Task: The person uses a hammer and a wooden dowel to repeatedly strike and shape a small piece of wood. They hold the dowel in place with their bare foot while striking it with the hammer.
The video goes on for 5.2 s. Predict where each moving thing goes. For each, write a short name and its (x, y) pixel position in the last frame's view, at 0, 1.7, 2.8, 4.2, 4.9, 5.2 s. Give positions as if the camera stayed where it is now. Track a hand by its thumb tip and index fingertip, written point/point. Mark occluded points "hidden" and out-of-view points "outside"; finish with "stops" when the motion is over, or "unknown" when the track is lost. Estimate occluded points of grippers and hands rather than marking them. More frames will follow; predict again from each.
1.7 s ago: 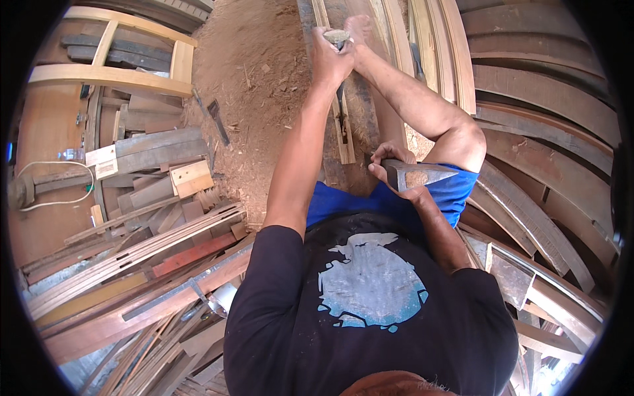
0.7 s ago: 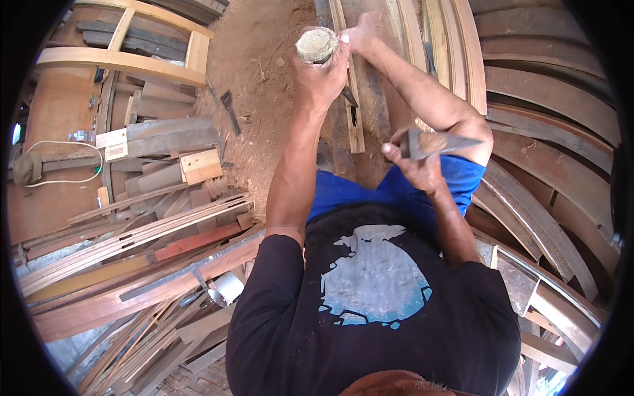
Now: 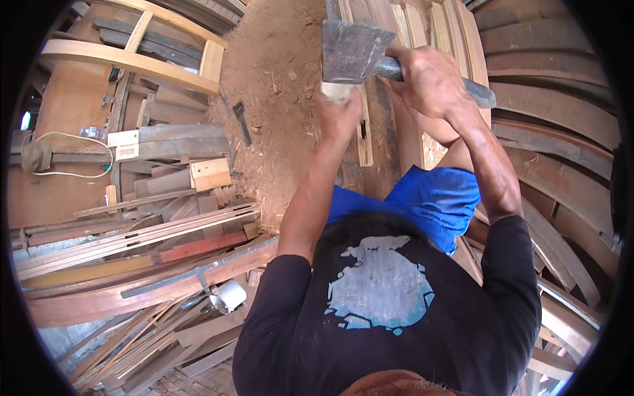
wooden-handled chisel: (338, 94) (367, 95) (348, 47) (337, 84) (376, 115) (372, 113)
hatchet used as a hammer: (381, 63) (405, 70) (425, 164) (503, 143) (453, 61) (419, 80)
left hand: (360, 78)/(351, 74) (383, 91)/(375, 86) (378, 50)/(369, 42) (361, 76)/(351, 76) (395, 119)/(395, 103) (393, 121)/(392, 105)
right hand: (403, 76)/(397, 59) (414, 68)/(418, 58) (395, 154)/(402, 149) (457, 117)/(468, 116) (421, 89)/(428, 82) (422, 114)/(426, 102)

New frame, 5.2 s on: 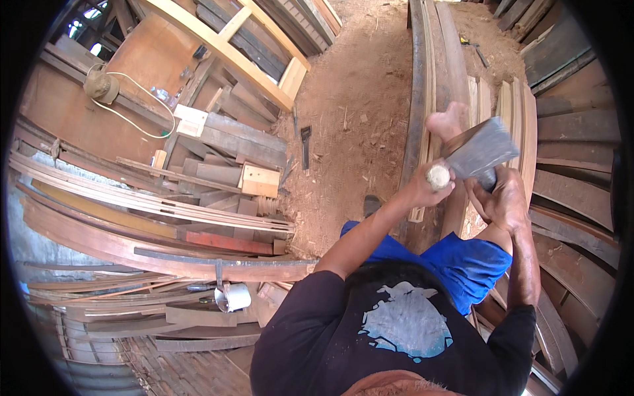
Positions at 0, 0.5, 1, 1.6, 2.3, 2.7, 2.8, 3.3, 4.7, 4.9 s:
wooden-handled chisel: (437, 177) (433, 215) (409, 187) (421, 134) (430, 242) (436, 241) (436, 239) (443, 214) (441, 162) (443, 139)
hatchet used as a hammer: (482, 158) (496, 202) (524, 205) (553, 221) (523, 248) (530, 241) (527, 240) (492, 220) (483, 152) (471, 204)
left hand: (452, 188)/(454, 174) (448, 218)/(448, 214) (436, 191)/(431, 172) (442, 129)/(430, 125) (445, 239)/(443, 231) (447, 241)/(449, 231) (447, 240)/(449, 229) (452, 222)/(457, 204) (454, 167)/(450, 149) (452, 143)/(445, 125)
right hand: (478, 188)/(483, 178) (464, 213)/(473, 209) (490, 208)/(497, 211) (518, 201)/(530, 197) (500, 209)/(511, 206) (508, 208)/(520, 205) (505, 210)/(517, 207) (490, 220)/(496, 212) (473, 177)/(476, 161) (447, 201)/(453, 196)

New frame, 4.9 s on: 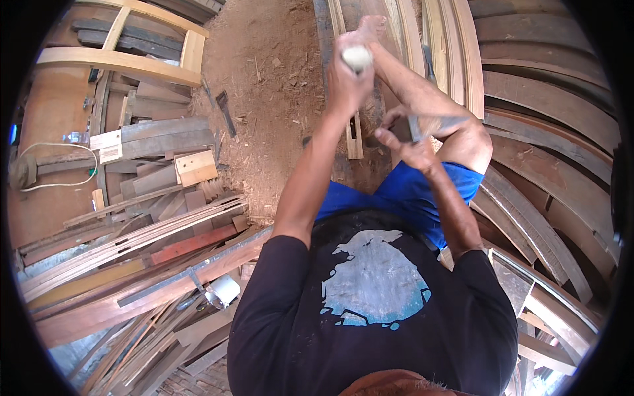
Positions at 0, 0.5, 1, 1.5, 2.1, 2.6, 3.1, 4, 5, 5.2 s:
wooden-handled chisel: (357, 61) (343, 53) (321, 69) (338, 67) (339, 65) (345, 69) (345, 51) (316, 79) (343, 88) (347, 117)
hatchet used as a hammer: (414, 128) (421, 150) (457, 113) (413, 10) (377, 15) (407, 7) (406, 142) (476, 115) (510, 115) (391, 91)
left hand: (369, 63)/(355, 45) (354, 48)/(346, 42) (345, 57)/(333, 60) (356, 59)/(344, 60) (364, 59)/(349, 52) (363, 63)/(346, 55) (358, 48)/(347, 42) (347, 72)/(327, 67) (373, 92)/(353, 77) (371, 109)/(355, 87)
right hand: (383, 131)/(388, 124) (388, 141)/(394, 137) (394, 101)/(406, 97) (364, 20)/(369, 4) (381, 44)/(385, 28) (385, 32)/(392, 12) (376, 133)/(385, 131) (410, 116)/(424, 111) (539, 102)/(527, 102) (408, 108)/(411, 90)

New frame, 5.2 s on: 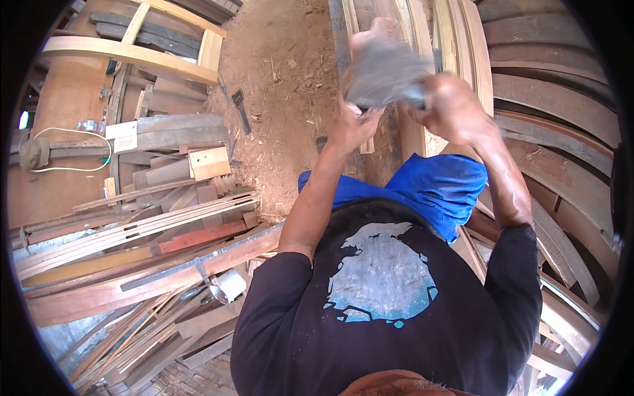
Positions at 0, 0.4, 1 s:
wooden-handled chisel: (361, 108) (374, 108) (414, 140)
hatchet used as a hammer: (401, 81) (433, 85) (446, 114)
left hand: (384, 101)/(369, 79) (396, 124)/(389, 111) (441, 205)/(445, 200)
right hand: (417, 97)/(420, 80) (411, 121)/(413, 95) (428, 135)/(431, 135)

